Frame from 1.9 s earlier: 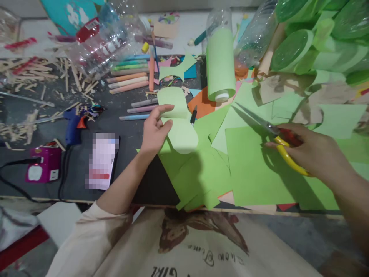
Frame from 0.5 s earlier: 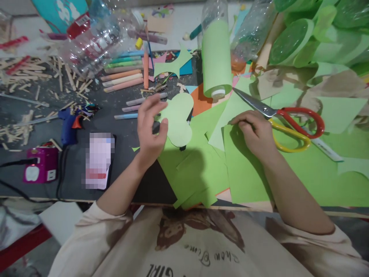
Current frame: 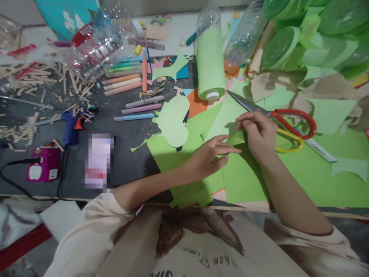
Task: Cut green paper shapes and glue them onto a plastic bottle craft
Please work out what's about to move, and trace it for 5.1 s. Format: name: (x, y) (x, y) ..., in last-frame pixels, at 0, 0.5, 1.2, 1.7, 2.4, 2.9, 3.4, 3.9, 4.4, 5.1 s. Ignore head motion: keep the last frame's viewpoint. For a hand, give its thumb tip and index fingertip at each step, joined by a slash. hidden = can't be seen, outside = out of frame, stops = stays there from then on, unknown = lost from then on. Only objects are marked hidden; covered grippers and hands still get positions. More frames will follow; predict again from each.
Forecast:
black pen: (179, 147) (179, 147) (179, 147) (179, 147) (179, 147) (183, 124) (224, 114) (253, 104) (255, 114) (255, 114)
large bright green paper sheet: (265, 169) (265, 169) (234, 168) (236, 167) (208, 171) (209, 172) (209, 172) (210, 171) (211, 179) (211, 176)
pale green arch-shaped cutout: (175, 131) (175, 131) (175, 131) (175, 131) (175, 131) (175, 131) (175, 131) (175, 131) (175, 131) (178, 103)
pale green arch-shaped cutout: (176, 109) (176, 109) (176, 109) (176, 109) (176, 109) (176, 109) (176, 109) (176, 109) (176, 109) (179, 93)
left hand: (225, 157)/(239, 155) (227, 148)/(231, 148) (178, 148)/(187, 152) (198, 155)/(204, 151) (157, 156)/(169, 153) (164, 153)/(175, 151) (165, 151)/(176, 149) (165, 149)/(178, 147) (174, 153)/(179, 154) (174, 153)/(182, 152)
right hand: (243, 122)/(237, 124) (245, 116)/(238, 118) (252, 117)/(244, 117) (249, 118)/(244, 121) (247, 120)/(242, 122) (197, 126)/(190, 123) (241, 111)/(243, 112) (245, 108)/(245, 107) (176, 131)/(167, 120) (190, 102)/(180, 101)

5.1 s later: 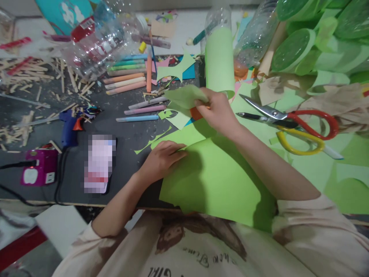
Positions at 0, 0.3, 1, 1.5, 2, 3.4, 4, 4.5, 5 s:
large bright green paper sheet: (218, 181) (218, 179) (221, 183) (221, 183) (221, 183) (228, 175) stops
pale green arch-shaped cutout: (183, 104) (205, 105) (209, 153) (211, 147) (215, 149) (191, 130) (191, 125) stops
pale green arch-shaped cutout: (188, 95) (236, 83) (211, 130) (217, 125) (217, 126) (252, 116) stops
small pale green paper scrap: (179, 119) (179, 119) (179, 119) (176, 99) (186, 90) stops
left hand: (178, 156)/(187, 155) (176, 154)/(187, 151) (181, 140)/(182, 128) (164, 102)/(170, 99) (174, 106)/(178, 97) (206, 168)/(207, 150) (203, 164)/(204, 145) (206, 167)/(201, 142) (203, 165)/(201, 142)
right hand: (196, 104)/(185, 102) (219, 98)/(224, 96) (207, 136)/(207, 132) (214, 130)/(212, 124) (213, 130)/(212, 127) (195, 125)/(189, 122) (191, 121)/(188, 111) (217, 132)/(211, 130) (258, 142)/(254, 144)

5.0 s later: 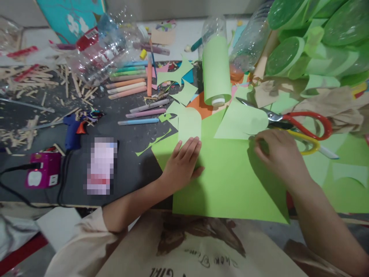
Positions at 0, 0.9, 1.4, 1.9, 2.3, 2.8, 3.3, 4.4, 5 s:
black pen: (277, 125) (280, 124) (295, 131) (322, 144) (232, 126) (244, 131) (241, 135) (242, 131) (243, 131)
right hand: (256, 143)/(251, 145) (272, 124)/(271, 120) unknown

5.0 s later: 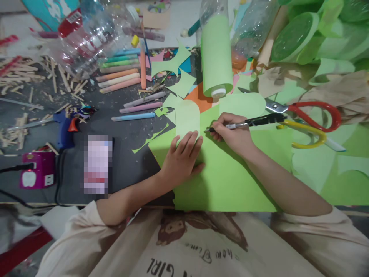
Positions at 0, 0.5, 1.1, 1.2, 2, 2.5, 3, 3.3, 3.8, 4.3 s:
black pen: (245, 124) (244, 125) (245, 126) (245, 126) (196, 98) stops
left hand: (203, 162)/(201, 138) (203, 162)/(201, 138) (202, 162)/(201, 138) (202, 162)/(201, 138) (203, 162)/(201, 138) (204, 162)/(201, 138) (203, 162)/(201, 138) (204, 162)/(201, 138) (203, 162)/(201, 138) (199, 156)/(200, 134)
right hand: (210, 126)/(216, 133) (210, 126)/(216, 133) (206, 123)/(214, 131) (207, 120)/(212, 127) (210, 118)/(211, 102) (209, 119)/(212, 110) (213, 120)/(209, 122) (213, 122)/(207, 124) (213, 122)/(207, 124) (210, 124)/(204, 125)

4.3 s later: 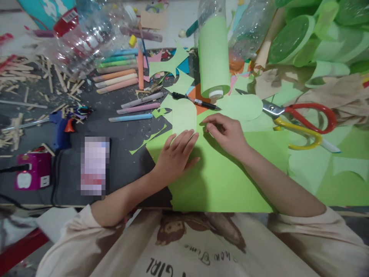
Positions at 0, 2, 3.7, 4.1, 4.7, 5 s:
large bright green paper sheet: (228, 170) (240, 131) (230, 189) (217, 164) stops
pale green arch-shaped cutout: (184, 117) (168, 114) stops
left hand: (196, 157)/(197, 135) (190, 145)/(197, 150) (182, 137)/(195, 147) (191, 140)/(177, 149) (192, 141)/(173, 151) (194, 141)/(174, 153)
right hand: (207, 125)/(202, 127) (197, 161)/(197, 118) (216, 163)/(217, 162) (202, 144)/(201, 135) (190, 134)/(189, 137) (184, 136)/(189, 140)

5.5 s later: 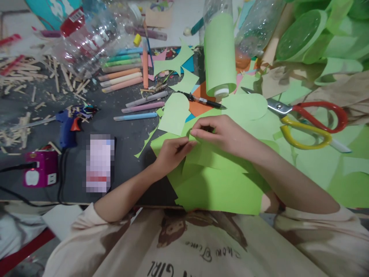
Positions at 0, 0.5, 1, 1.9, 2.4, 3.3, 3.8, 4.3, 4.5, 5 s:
large bright green paper sheet: (224, 166) (224, 167) (224, 167) (219, 166) (222, 166) (215, 165) (235, 158) (227, 165) (231, 161) (234, 144)
left hand: (201, 142)/(176, 152) (201, 142)/(176, 153) (196, 142)/(178, 153) (177, 135)/(172, 148) (187, 135)/(179, 140) (184, 132)/(172, 140) (187, 137)/(176, 144) (189, 139)/(180, 145) (188, 141)/(179, 148) (190, 145)/(181, 154)
right hand: (190, 132)/(195, 141) (194, 133)/(197, 141) (191, 135)/(195, 144) (205, 134)/(212, 142) (219, 133)/(231, 140) (231, 134)/(239, 141) unknown

